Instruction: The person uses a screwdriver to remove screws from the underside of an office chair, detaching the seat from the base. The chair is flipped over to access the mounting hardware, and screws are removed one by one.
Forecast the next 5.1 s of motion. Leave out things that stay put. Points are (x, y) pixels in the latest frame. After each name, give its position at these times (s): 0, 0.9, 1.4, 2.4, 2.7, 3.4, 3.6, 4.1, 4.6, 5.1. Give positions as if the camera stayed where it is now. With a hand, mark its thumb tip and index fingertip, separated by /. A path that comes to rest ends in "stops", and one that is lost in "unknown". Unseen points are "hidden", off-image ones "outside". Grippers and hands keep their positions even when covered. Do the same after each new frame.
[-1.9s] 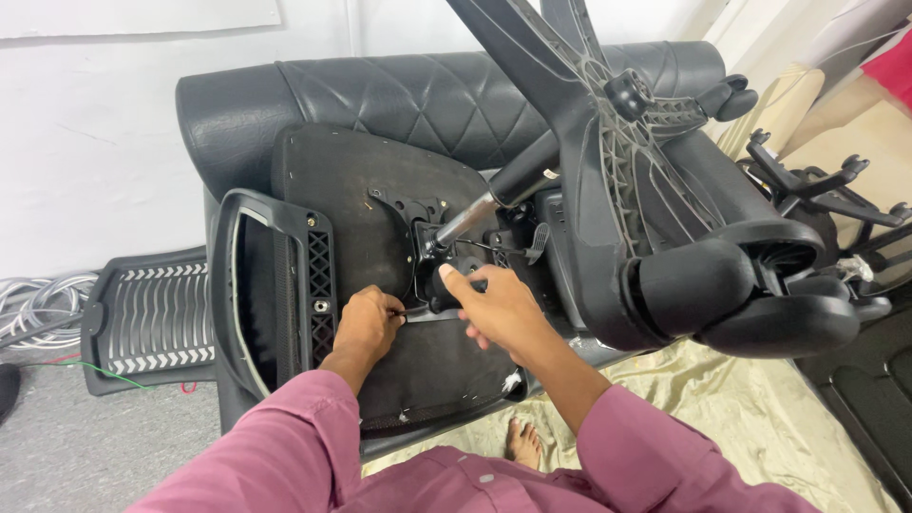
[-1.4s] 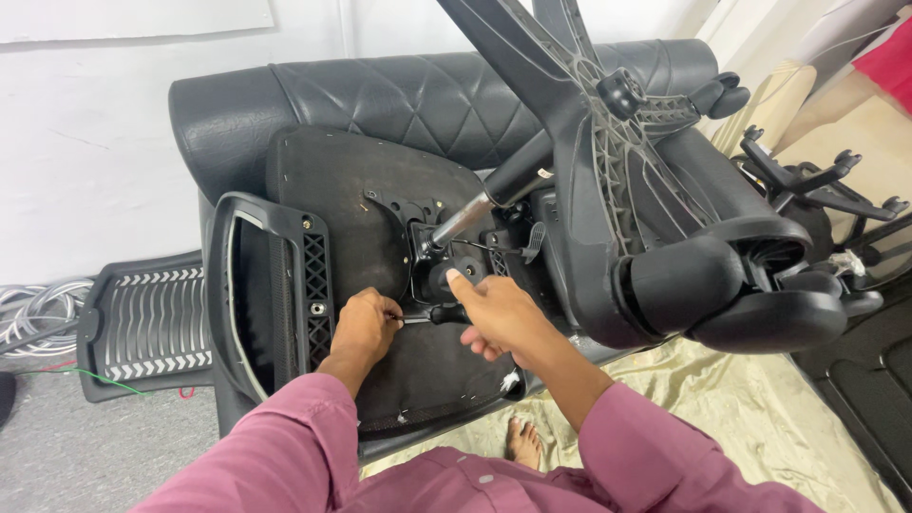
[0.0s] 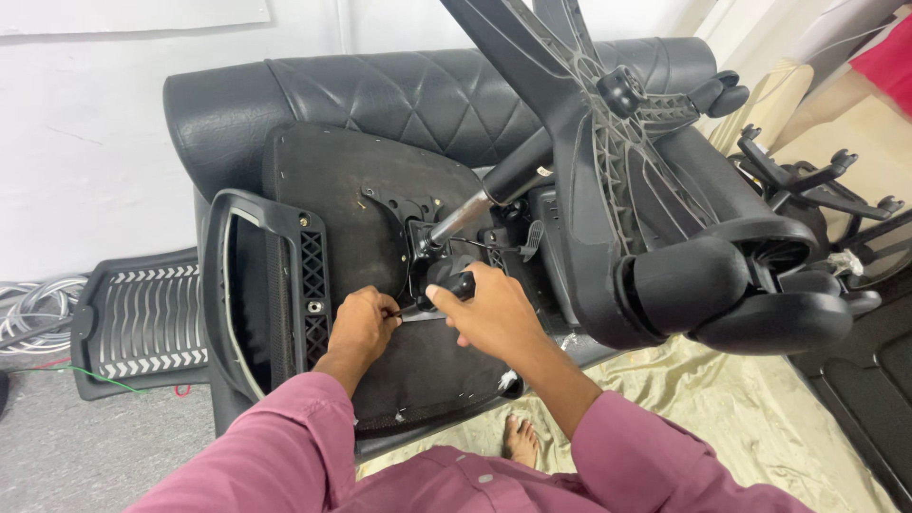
black-handled screwdriver: (442, 292) (448, 299) (451, 304) (445, 310) (444, 304) (444, 313) (443, 302) stops
right hand: (435, 290)/(460, 295) (450, 283)/(464, 301) (460, 284)/(472, 297) (448, 298)/(457, 286) (452, 293)/(465, 301) (451, 295)/(461, 292) (437, 302)/(450, 271) (459, 278)/(464, 289) (445, 285)/(451, 288) (439, 282)/(459, 279)

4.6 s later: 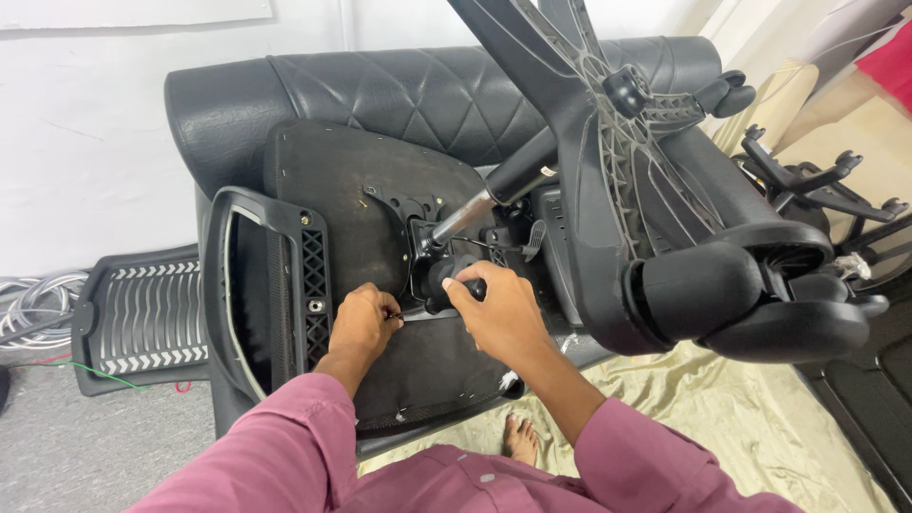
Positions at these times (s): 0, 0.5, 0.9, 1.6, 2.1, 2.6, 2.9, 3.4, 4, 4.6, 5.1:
right hand: (447, 283)/(453, 287) (442, 280)/(461, 278) (439, 295)/(456, 262) (442, 283)/(455, 300) (448, 295)/(468, 296) (458, 287)/(470, 295) (454, 291)/(467, 289) (456, 297)/(468, 289) (473, 279)/(480, 291) (470, 281)/(476, 299) (478, 309)/(467, 293)

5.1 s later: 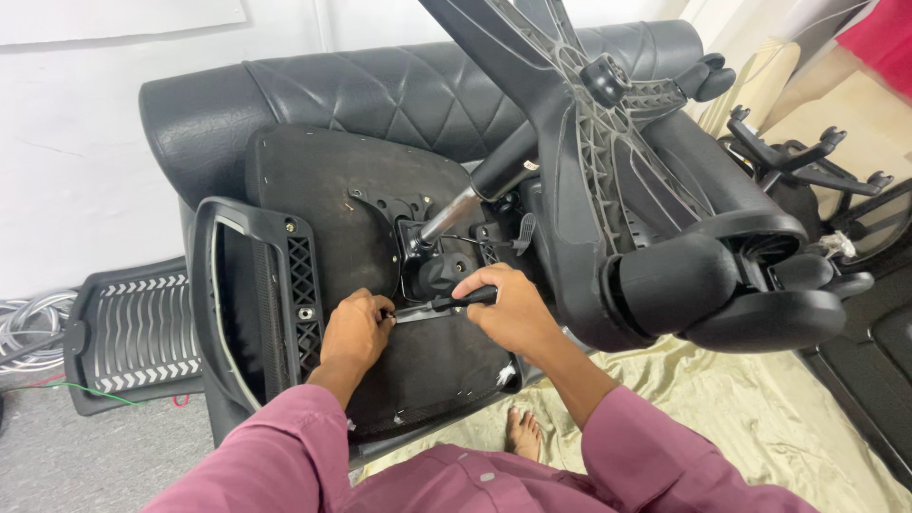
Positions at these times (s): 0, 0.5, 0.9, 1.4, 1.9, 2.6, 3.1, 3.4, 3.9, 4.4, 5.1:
black-handled screwdriver: (447, 302) (449, 324) (448, 316) (476, 346) (541, 407) outside outside outside outside outside outside
small metal screw: (386, 316) (390, 321) (396, 320) (442, 331) (471, 391) (598, 510) outside outside outside outside outside
left hand: (392, 322)/(392, 310) (392, 325)/(389, 318) (398, 321)/(391, 321) (431, 353)/(431, 346) (492, 433)/(490, 418) outside outside outside outside outside outside
right hand: (468, 308)/(457, 293) (462, 294)/(469, 321) (453, 337)/(444, 332) (438, 354)/(437, 359) (513, 440)/(512, 433) outside outside outside outside outside outside

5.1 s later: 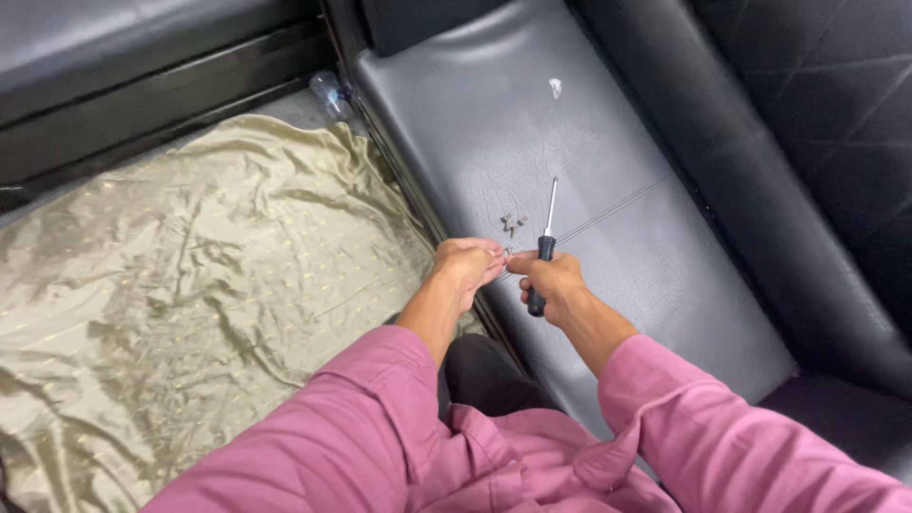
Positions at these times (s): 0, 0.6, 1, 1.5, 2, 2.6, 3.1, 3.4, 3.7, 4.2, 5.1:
black-handled screwdriver: (546, 248) (558, 251) (480, 253) (254, 352) outside outside outside outside hidden hidden hidden
small metal screw: (507, 254) (519, 251) (413, 298) (413, 298) (413, 298) hidden hidden hidden hidden hidden hidden
left hand: (490, 253)/(498, 248) (499, 249)/(505, 243) (432, 246)/(435, 243) (240, 341)/(244, 330) outside outside outside outside outside unknown
right hand: (511, 262)/(513, 262) (522, 256)/(526, 255) (456, 261)/(460, 268) (248, 366)/(266, 375) outside outside outside unknown

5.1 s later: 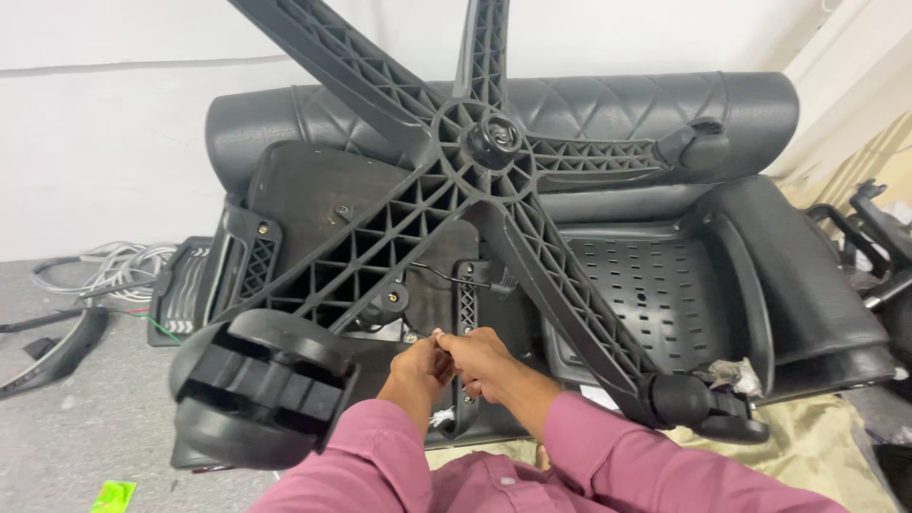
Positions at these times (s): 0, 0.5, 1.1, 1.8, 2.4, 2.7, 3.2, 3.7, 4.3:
black-handled screwdriver: (435, 341) (426, 341) (426, 340) (429, 339) (422, 343) (416, 349) (418, 348) (417, 330) (408, 343)
left hand: (438, 331)/(441, 342) (428, 329)/(433, 336) (426, 330)/(436, 340) (418, 337)/(430, 343) (415, 353)/(427, 345) (412, 339)/(423, 345) (419, 341)/(427, 345) (425, 334)/(435, 331) (411, 332)/(430, 327)
right hand: (442, 332)/(455, 356) (432, 330)/(440, 354) (427, 331)/(441, 353) (422, 347)/(441, 357) (424, 319)/(437, 353) (421, 325)/(430, 362) (418, 322)/(425, 355) (414, 319)/(432, 334) (410, 333)/(441, 346)

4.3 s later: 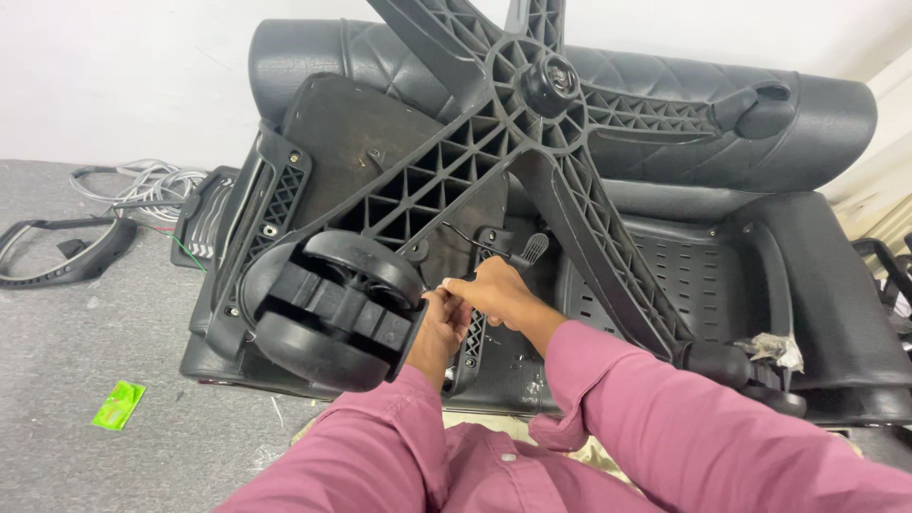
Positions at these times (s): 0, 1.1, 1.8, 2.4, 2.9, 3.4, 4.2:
black-handled screwdriver: (445, 291) hidden hidden hidden hidden (451, 271) (439, 272)
left hand: (439, 288)/(459, 287) (444, 291)/(455, 296) (432, 296)/(440, 303) (424, 289)/(431, 298) (432, 279)/(434, 288) (450, 273)/(452, 278) (451, 262)/(461, 284)
right hand: (449, 281)/(476, 301) (442, 274)/(453, 300) (464, 294)/(465, 267) (494, 290)/(480, 276) (469, 293)/(467, 279) (444, 284)/(455, 267) (436, 292)/(445, 284)

